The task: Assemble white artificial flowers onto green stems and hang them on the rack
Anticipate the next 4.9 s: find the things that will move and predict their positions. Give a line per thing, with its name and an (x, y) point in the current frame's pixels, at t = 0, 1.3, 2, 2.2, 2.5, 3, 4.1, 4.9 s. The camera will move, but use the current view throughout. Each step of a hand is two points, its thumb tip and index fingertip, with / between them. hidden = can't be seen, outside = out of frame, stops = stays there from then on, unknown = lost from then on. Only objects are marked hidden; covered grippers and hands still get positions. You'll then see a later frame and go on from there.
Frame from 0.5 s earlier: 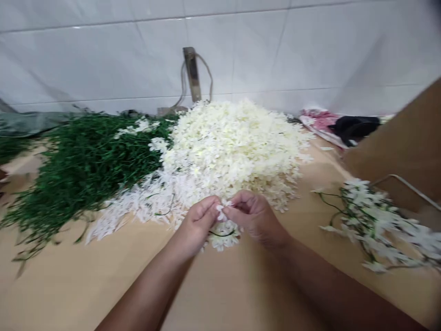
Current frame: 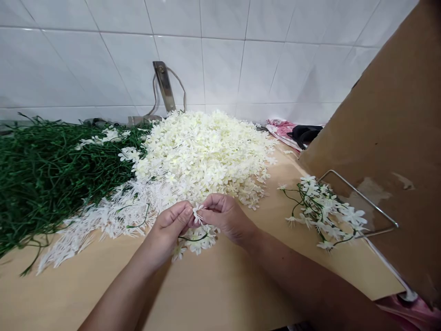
green sprig with white flowers: (198, 234) (329, 218) hidden hidden hidden hidden hidden hidden
thin green branched stem: (141, 222) hidden hidden hidden (129, 229) (121, 209) (108, 203) (118, 199)
left hand: (197, 208)/(189, 225) (173, 197)/(181, 206) (50, 194)/(81, 202) (27, 201)/(57, 208) (50, 196)/(69, 203) (85, 191)/(100, 196) (112, 185)/(124, 183) (107, 183)/(123, 187)
right hand: (194, 214)/(203, 212) (356, 184)/(343, 178) (176, 224)/(175, 229) (155, 223)/(144, 227) (153, 211)/(148, 216) (142, 200)/(143, 205) (152, 216)/(146, 211) (153, 196)/(155, 198)

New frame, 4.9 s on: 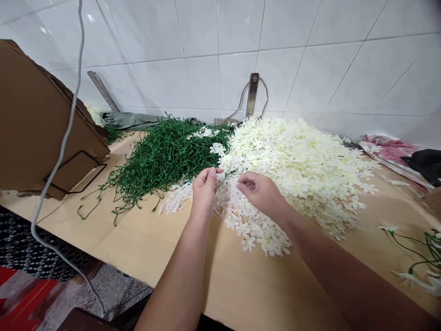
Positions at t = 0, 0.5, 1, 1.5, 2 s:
thin green branched stem: (222, 180) (235, 186) (235, 188) (225, 185) (223, 183)
small white plastic stamen piece: (239, 185) (242, 177) (241, 178) (242, 181) (258, 178)
left hand: (218, 166)/(222, 172) (241, 177)/(237, 177) (246, 183)/(235, 185) (232, 179)/(225, 181) (230, 176)/(224, 176)
right hand: (238, 186)/(236, 188) (242, 180)/(244, 179) (243, 177)/(246, 181) (245, 179)/(250, 183) (261, 174)/(264, 178)

